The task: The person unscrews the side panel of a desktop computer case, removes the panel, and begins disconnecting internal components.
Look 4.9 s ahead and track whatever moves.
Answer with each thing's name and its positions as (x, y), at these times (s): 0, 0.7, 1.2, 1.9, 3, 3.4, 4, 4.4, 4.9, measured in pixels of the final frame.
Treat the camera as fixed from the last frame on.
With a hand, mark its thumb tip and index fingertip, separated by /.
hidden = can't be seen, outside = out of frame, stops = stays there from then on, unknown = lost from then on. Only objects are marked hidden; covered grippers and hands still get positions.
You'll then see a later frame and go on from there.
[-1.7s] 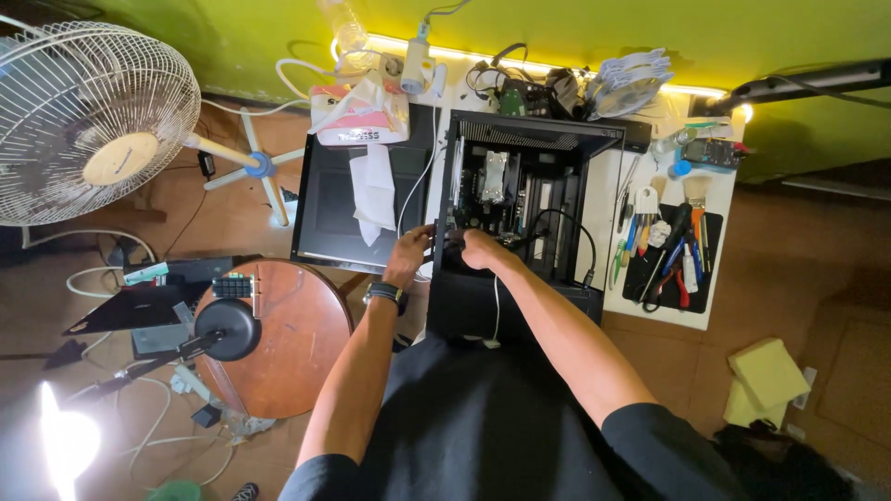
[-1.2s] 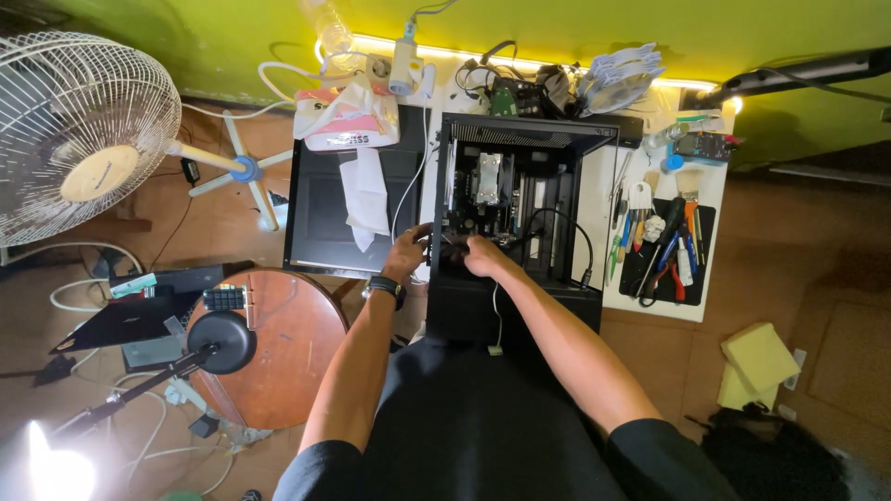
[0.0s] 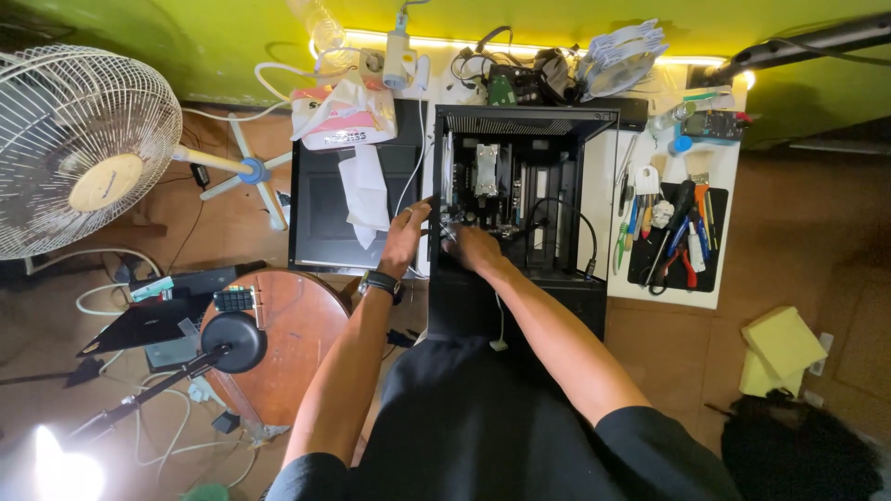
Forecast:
thin white cable with connector: (500, 302) (481, 293) (470, 287) (451, 279) (442, 278) (456, 282) (451, 279) (455, 279) (471, 278)
left hand: (428, 203)/(428, 200) (427, 218)/(427, 208) (430, 221)/(427, 212) (428, 218)/(426, 210) (428, 221)/(425, 214) (430, 223)/(426, 216) (434, 237)/(425, 219) (441, 268)/(423, 253) (440, 265)/(426, 255)
right hand: (448, 246)/(447, 231) (444, 242)/(439, 221) (434, 226)/(435, 214) (440, 218)/(441, 217) (441, 214)/(448, 208) (434, 231)/(436, 215) (440, 224)/(439, 215) (446, 213)/(442, 210) (452, 210)/(445, 213)

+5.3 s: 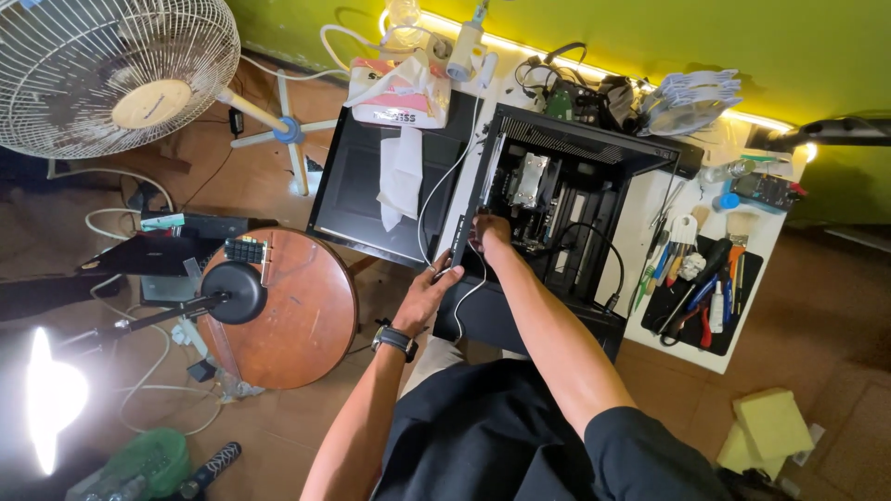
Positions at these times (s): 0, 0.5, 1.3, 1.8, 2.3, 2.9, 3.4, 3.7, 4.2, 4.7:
thin white cable with connector: (482, 283) (485, 284) (462, 285) (468, 285) stops
left hand: (464, 267)/(449, 252) (460, 267)/(447, 252) (458, 265)/(446, 252) (455, 267)/(445, 253) (475, 250)/(454, 219) (444, 231)/(453, 225) stops

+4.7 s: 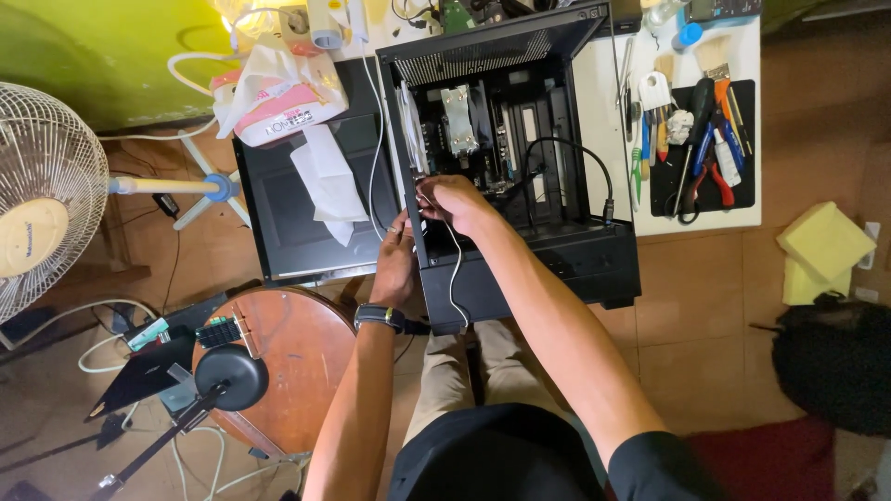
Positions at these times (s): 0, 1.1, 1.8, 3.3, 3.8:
thin white cable with connector: (458, 262) (464, 262) (455, 263) (483, 264) (488, 264)
right hand: (419, 191)/(418, 186) (431, 196)/(428, 194) (431, 209)/(423, 194) (440, 216)/(436, 207) (452, 206)/(455, 208)

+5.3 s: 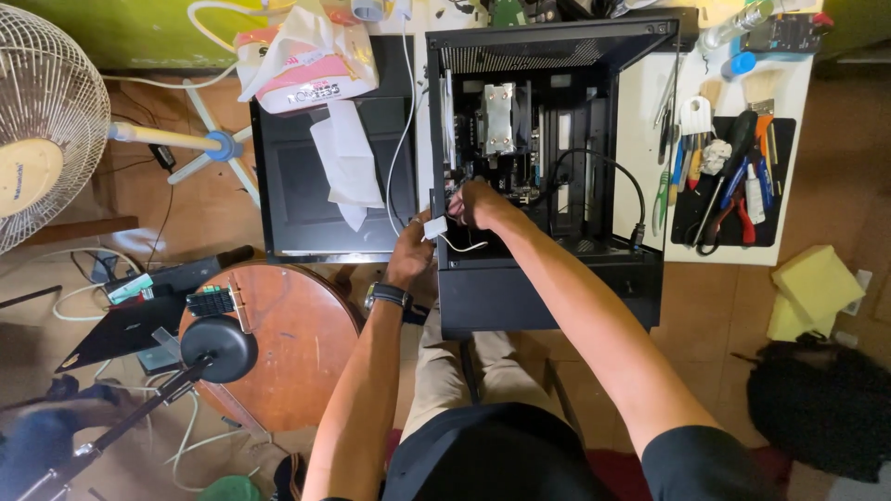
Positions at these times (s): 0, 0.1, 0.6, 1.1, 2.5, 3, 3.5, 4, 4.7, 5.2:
left hand: (434, 245)/(441, 216) (435, 247)/(440, 224) (417, 234)/(426, 202) (427, 233)/(429, 209) (434, 246)/(443, 221) (435, 251)/(433, 213) (443, 232)/(432, 191) (437, 215)/(433, 192) (430, 208)/(435, 192) (432, 206)/(431, 193)
right hand: (465, 219)/(447, 208) (464, 224)/(448, 211) (456, 218)/(455, 213) (454, 218)/(457, 217) (457, 190)/(454, 191) (454, 192)/(448, 186) (460, 203)/(442, 195) (458, 210)/(445, 205) (447, 191)/(447, 194) (442, 192)/(436, 199)

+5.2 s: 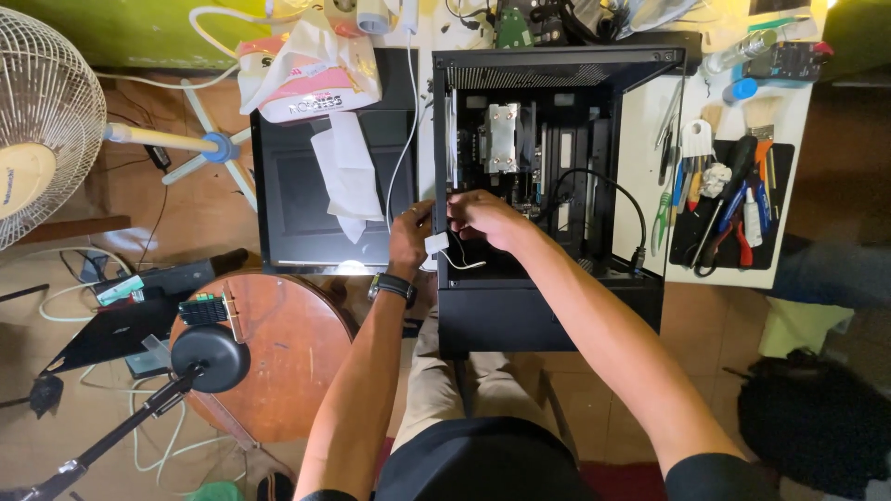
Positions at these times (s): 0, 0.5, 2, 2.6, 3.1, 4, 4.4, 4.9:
thin white cable with connector: (461, 267) (461, 265) (489, 217) (489, 222) (498, 216) (511, 227) stops
left hand: (433, 218)/(433, 205) (424, 242)/(430, 231) (432, 250)/(430, 233) (393, 229)/(404, 215) (493, 245)/(505, 244) (501, 249)/(487, 246) (498, 252)/(482, 248) (472, 226)/(462, 225)
right hand: (445, 207)/(439, 212) (456, 246)/(461, 242) (537, 212)/(526, 216) (546, 218)/(537, 227) (543, 223)/(546, 229) (546, 225)/(551, 227) (544, 217)/(556, 217) (552, 202)/(561, 199)

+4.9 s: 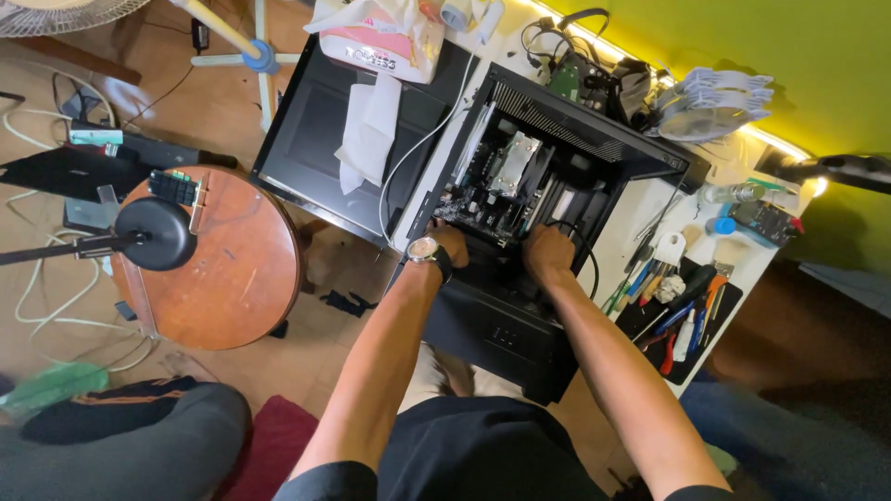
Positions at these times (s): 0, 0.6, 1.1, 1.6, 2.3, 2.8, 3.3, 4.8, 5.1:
left hand: (453, 232)/(445, 228) (456, 229)/(450, 226) (461, 230)/(456, 227) (462, 231)/(458, 228) (462, 233)/(459, 231) (460, 232)/(458, 231) (464, 242)/(464, 236) (467, 227)/(456, 231) (471, 242)/(466, 236)
right hand: (530, 242)/(539, 244) (534, 254)/(535, 251) (527, 252)/(538, 233) (541, 211)/(539, 198) (553, 200)/(556, 189) (551, 201)/(552, 192) (543, 206)/(548, 197) (542, 219)/(542, 213) (539, 221)/(546, 215)

